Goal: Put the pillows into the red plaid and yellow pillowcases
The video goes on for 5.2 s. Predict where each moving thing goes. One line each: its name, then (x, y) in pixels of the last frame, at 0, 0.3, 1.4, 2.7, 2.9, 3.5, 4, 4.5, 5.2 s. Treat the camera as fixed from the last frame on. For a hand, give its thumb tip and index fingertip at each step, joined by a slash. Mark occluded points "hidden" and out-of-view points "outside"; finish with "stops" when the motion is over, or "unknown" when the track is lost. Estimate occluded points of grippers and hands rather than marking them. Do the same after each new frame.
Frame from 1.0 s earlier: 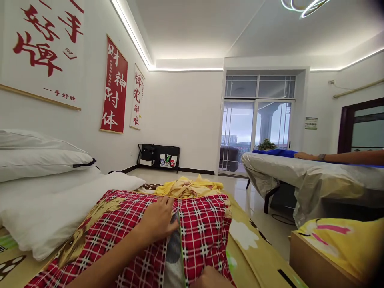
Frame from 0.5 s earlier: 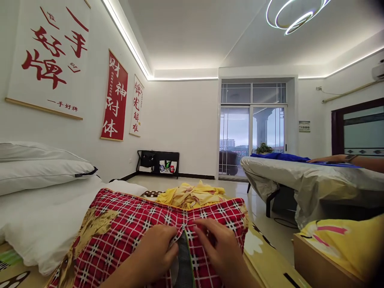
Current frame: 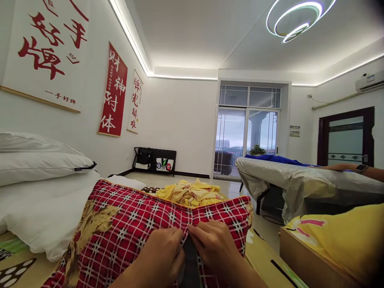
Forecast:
red plaid pillow: (156, 238) (153, 244) (160, 241) (155, 248) (153, 250) (153, 251) (153, 251) (152, 249) (160, 246)
left hand: (178, 249)/(180, 253) (178, 249)/(177, 254) (192, 233)/(188, 245) (187, 251)/(186, 257) (189, 247)/(188, 258) (189, 257)/(185, 262) (189, 255)/(188, 260) (195, 232)/(186, 240) (181, 200)/(183, 202)
right hand: (192, 231)/(190, 237) (196, 233)/(193, 239) (209, 238)/(198, 237) (200, 262)/(193, 256) (203, 268)/(192, 257) (205, 266)/(193, 258) (207, 276)/(194, 265) (205, 260)/(194, 249) (194, 259)/(192, 264)

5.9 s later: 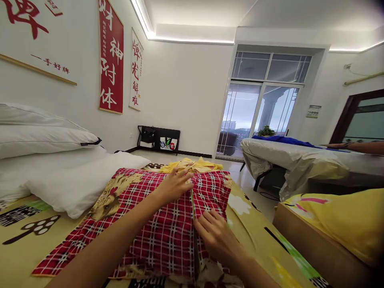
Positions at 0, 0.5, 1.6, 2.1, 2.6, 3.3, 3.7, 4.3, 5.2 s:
left hand: (187, 187)/(190, 187) (192, 220)/(200, 220) (194, 233)/(195, 235) (190, 239)/(187, 242) (194, 223)/(200, 224) (195, 229)/(197, 227) (195, 223)/(193, 225) (193, 219)/(193, 223) (192, 213)/(193, 216)
right hand: (200, 224)/(198, 232) (205, 227)/(203, 234) (204, 232)/(203, 240) (200, 233)/(199, 242) (200, 228)/(198, 234) (198, 231)/(197, 238) (200, 232)/(198, 239) (199, 235)/(195, 237) (200, 250)/(198, 261)

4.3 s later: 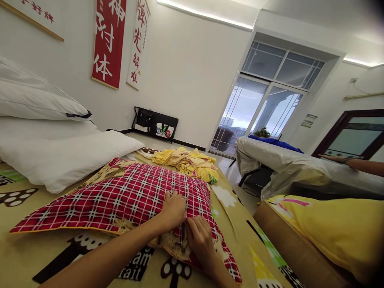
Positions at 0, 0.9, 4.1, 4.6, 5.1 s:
red plaid pillow: (145, 202) (147, 201) (160, 216) (157, 214) (159, 220)
left hand: (184, 208)/(183, 211) (184, 202)/(184, 205) (112, 191)/(116, 194) unknown
right hand: (188, 223)/(184, 225) (187, 237)/(184, 248) (211, 218)/(209, 209) (236, 254)/(231, 241) (256, 224)/(252, 213)

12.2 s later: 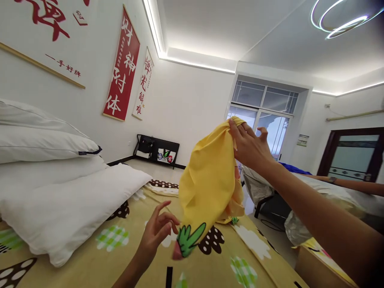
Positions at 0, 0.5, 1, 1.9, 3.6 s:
yellow carrot-print pillowcase: (211, 182) (214, 201) (175, 244) (182, 201) (291, 254)
left hand: (167, 219)/(169, 200) (172, 221)/(173, 223) (142, 203)/(143, 203) (155, 203)/(167, 208) (199, 252)/(196, 231)
right hand: (236, 140)/(231, 119) (232, 158)/(227, 139) (195, 214)/(189, 199) (176, 142)/(177, 145) (329, 176)/(323, 186)

